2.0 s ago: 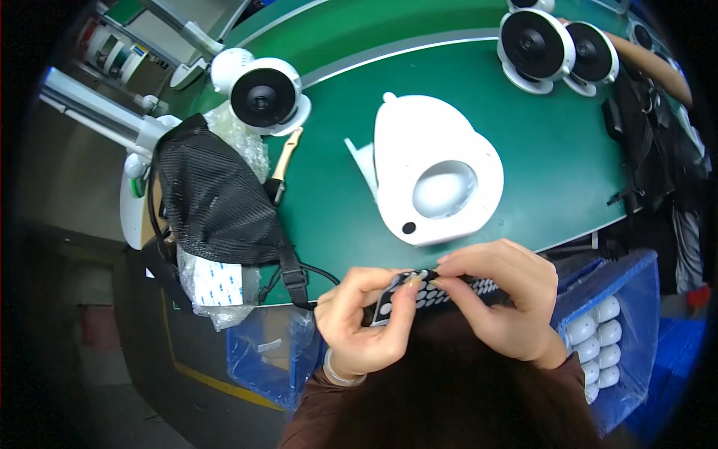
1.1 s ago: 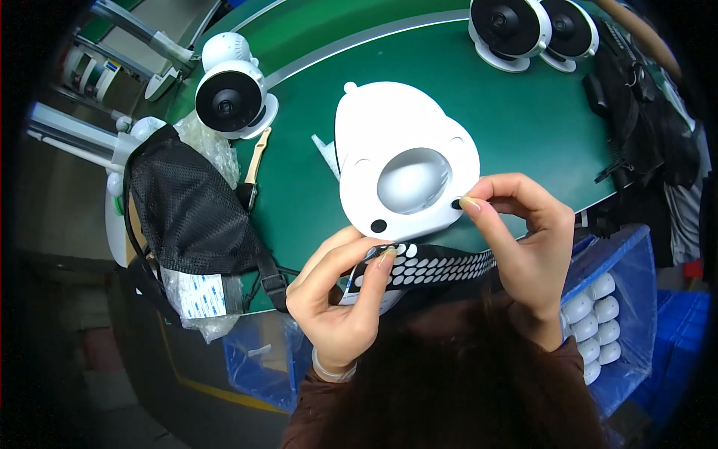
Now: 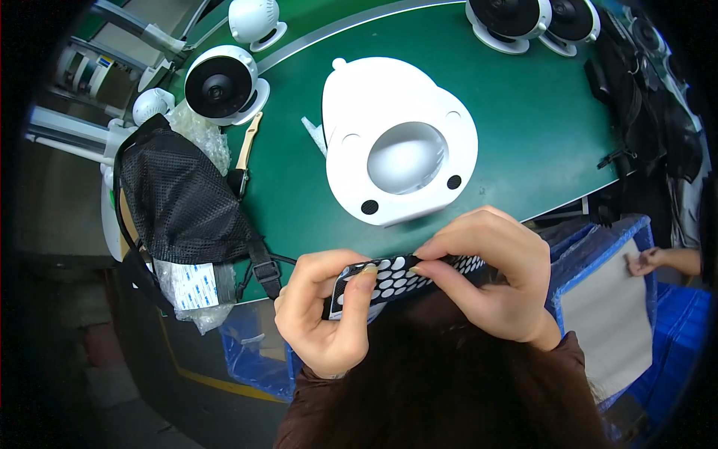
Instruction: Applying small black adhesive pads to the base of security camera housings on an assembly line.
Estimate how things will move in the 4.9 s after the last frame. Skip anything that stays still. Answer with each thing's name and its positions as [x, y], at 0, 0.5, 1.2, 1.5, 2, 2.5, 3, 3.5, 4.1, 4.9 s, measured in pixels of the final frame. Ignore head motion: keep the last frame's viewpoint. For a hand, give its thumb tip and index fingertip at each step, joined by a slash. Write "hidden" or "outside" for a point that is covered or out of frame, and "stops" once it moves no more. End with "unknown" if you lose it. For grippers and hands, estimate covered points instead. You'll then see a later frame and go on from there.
strip of adhesive pads: [404, 278] [404, 275] [401, 275] [395, 266] [416, 250] [413, 248] [415, 249] [389, 276] [401, 273] [390, 270]
small black round pad: hidden hidden [413, 257] [430, 215] [463, 124] [468, 129] [463, 125] [459, 133] stops
left hand: [365, 268]/[353, 260] [369, 268]/[358, 259] [364, 264]/[353, 254] [355, 254]/[344, 243] [366, 239]/[361, 217] [365, 234]/[359, 215] [364, 235]/[359, 217] [340, 270]/[334, 260] [370, 266]/[340, 241] [350, 252]/[311, 216]
right hand: [426, 263]/[432, 249] [429, 264]/[431, 255] [426, 263]/[428, 249] [443, 259]/[445, 256] [476, 117]/[478, 110] [477, 127]/[479, 119] [485, 124]/[502, 100] [420, 263]/[419, 246] [423, 255]/[425, 245] [432, 255]/[425, 250]

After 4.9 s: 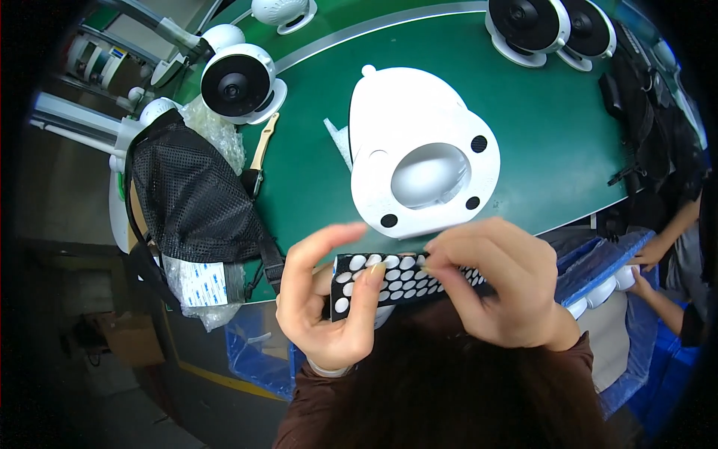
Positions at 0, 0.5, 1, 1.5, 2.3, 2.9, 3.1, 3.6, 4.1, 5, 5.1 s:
strip of adhesive pads: [406, 280] [417, 267] [411, 266] [410, 266] [391, 266] [385, 263] [379, 265] [388, 270] [407, 260] [432, 267] [432, 265]
white camera housing: [422, 153] [420, 149] [409, 153] [448, 86] outside [251, 21] [267, 8] outside stops
white camera housing: [222, 40] [222, 40] [222, 40] [222, 40] [222, 40] [222, 40] [222, 40] outside outside [415, 119] [410, 127]
small black round pad: [423, 260] [399, 160] [395, 159] hidden hidden hidden hidden hidden hidden hidden hidden
left hand: [367, 260]/[331, 224] [386, 253]/[359, 188] [383, 249]/[361, 184] [360, 247]/[346, 195] [373, 258]/[372, 218] [385, 274]/[388, 227] [381, 269]/[379, 228] [371, 271]/[369, 235] [385, 247]/[331, 179] [413, 243]/[382, 181] [413, 241]/[382, 178]
right hand: [446, 266]/[441, 261] [427, 152]/[427, 142] [417, 152]/[432, 149] outside/[451, 26] outside [324, 30]/[305, 30] [335, 32]/[313, 34] outside outside [444, 149]/[378, 84] [440, 158]/[371, 88]

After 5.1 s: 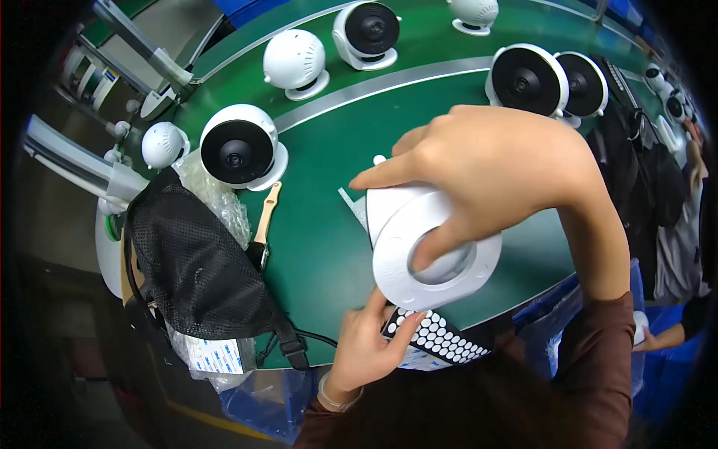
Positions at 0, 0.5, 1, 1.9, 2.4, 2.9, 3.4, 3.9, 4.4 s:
strip of adhesive pads: [438, 336] [432, 340] [428, 341] [434, 342] [438, 339] [441, 344] [439, 357] [451, 352] [448, 355]
white camera housing: [432, 238] [436, 222] [436, 222] [436, 222] [447, 224] [444, 214] [444, 214] [444, 227] [437, 227]
white camera housing: [295, 62] [312, 55] outside [615, 173] [615, 173] [615, 173] hidden hidden hidden
left hand: [420, 315]/[389, 258] [420, 327]/[391, 272] [405, 322]/[392, 291] [408, 333]/[412, 324] [396, 323]/[396, 312] [400, 329]/[403, 321] [425, 344]/[420, 338] [420, 345]/[421, 339] [426, 345]/[432, 341]
right hand: [451, 253]/[385, 178] [303, 85]/[309, 17] [453, 69]/outside [464, 337]/[457, 317] [478, 241]/[497, 177] [494, 281]/[523, 230] [455, 334]/[463, 318] [488, 212]/[486, 203] [467, 278]/[494, 222]

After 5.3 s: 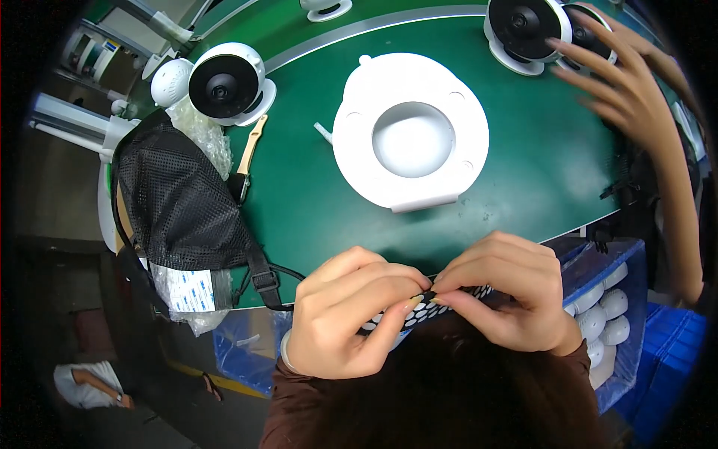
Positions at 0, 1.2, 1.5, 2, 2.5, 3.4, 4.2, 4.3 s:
strip of adhesive pads: [424, 309] [412, 301] [409, 302] [414, 289] [401, 300] [466, 287] [376, 303] [390, 301]
white camera housing: [325, 7] [325, 7] [325, 7] [325, 7] outside [577, 20] stops
white camera housing: [173, 83] [173, 83] [173, 83] [173, 83] [173, 83] [173, 83] outside outside
left hand: [402, 298]/[413, 291] [387, 283]/[395, 281] unknown
right hand: [442, 294]/[449, 285] [430, 286]/[436, 275] [427, 285]/[431, 276] [488, 14]/outside outside [501, 4]/outside outside outside

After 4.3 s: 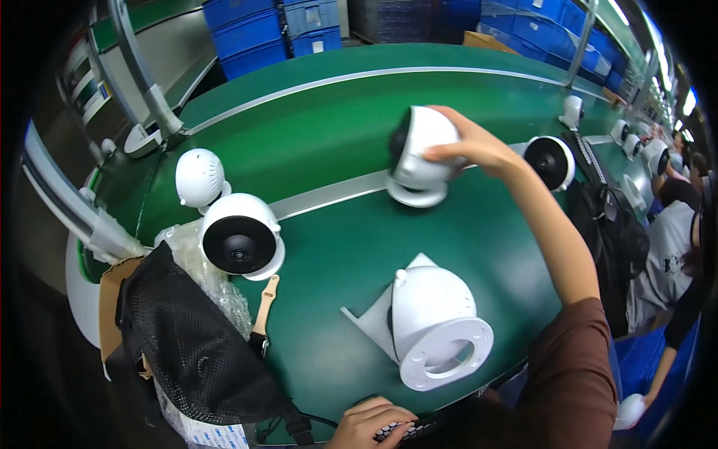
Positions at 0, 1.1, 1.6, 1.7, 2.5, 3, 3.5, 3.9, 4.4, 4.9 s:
strip of adhesive pads: [409, 429] [431, 436] [427, 430] [425, 428] [450, 412] [443, 414] [438, 431] [441, 429] [447, 433] [445, 435]
white camera housing: [440, 326] [440, 326] [440, 326] [440, 326] [440, 339] [442, 343] stops
white camera housing: [423, 154] [557, 213] [557, 213] [557, 213] [557, 213] [557, 213] [557, 213] [557, 213] hidden hidden
small black round pad: hidden [431, 412] [437, 399] [439, 396] [450, 368] [427, 378] [413, 383] stops
left hand: [409, 426]/[409, 423] [424, 426]/[426, 422] [406, 422]/[401, 416] [406, 420]/[401, 415] [435, 401]/[436, 397] [436, 402]/[438, 397] [418, 428]/[422, 424] [412, 429]/[423, 414] [432, 429]/[435, 427] [433, 427]/[438, 427]
right hand: [423, 158]/[425, 113] [448, 421]/[451, 416] [434, 418]/[441, 414] [435, 416]/[440, 410] [470, 373]/[473, 369] [448, 380]/[449, 375] [460, 412]/[462, 396] [449, 427]/[452, 418] [461, 423]/[467, 418] [463, 424]/[468, 419]

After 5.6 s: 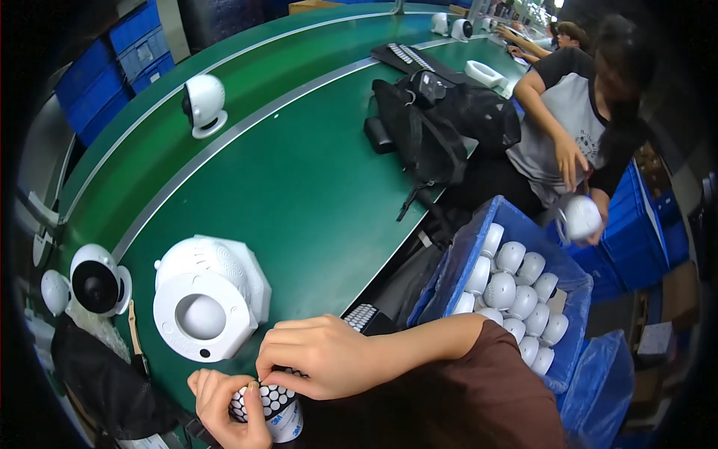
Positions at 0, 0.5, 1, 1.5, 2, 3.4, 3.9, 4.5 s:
strip of adhesive pads: [276, 398] [293, 367] [290, 366] [290, 367] [288, 402] [276, 378] stops
white camera housing: [205, 301] [219, 295] [217, 294] [221, 294] [221, 293] [221, 293] [223, 291] [228, 291]
small black round pad: [281, 335] [278, 300] [268, 298] stops
left hand: [256, 389]/[248, 390] [264, 371]/[262, 363] [264, 369]/[261, 361] [264, 371]/[261, 364] [272, 407]/[268, 396] [246, 383]/[242, 376] [253, 372]/[248, 365] [256, 372]/[249, 366]
right hand: [274, 378]/[271, 372] [276, 291]/[277, 285] [265, 296]/[266, 288] [267, 297]/[274, 286] [296, 393]/[282, 381] [263, 343]/[258, 340] [228, 258]/[235, 251] [230, 262]/[238, 255]

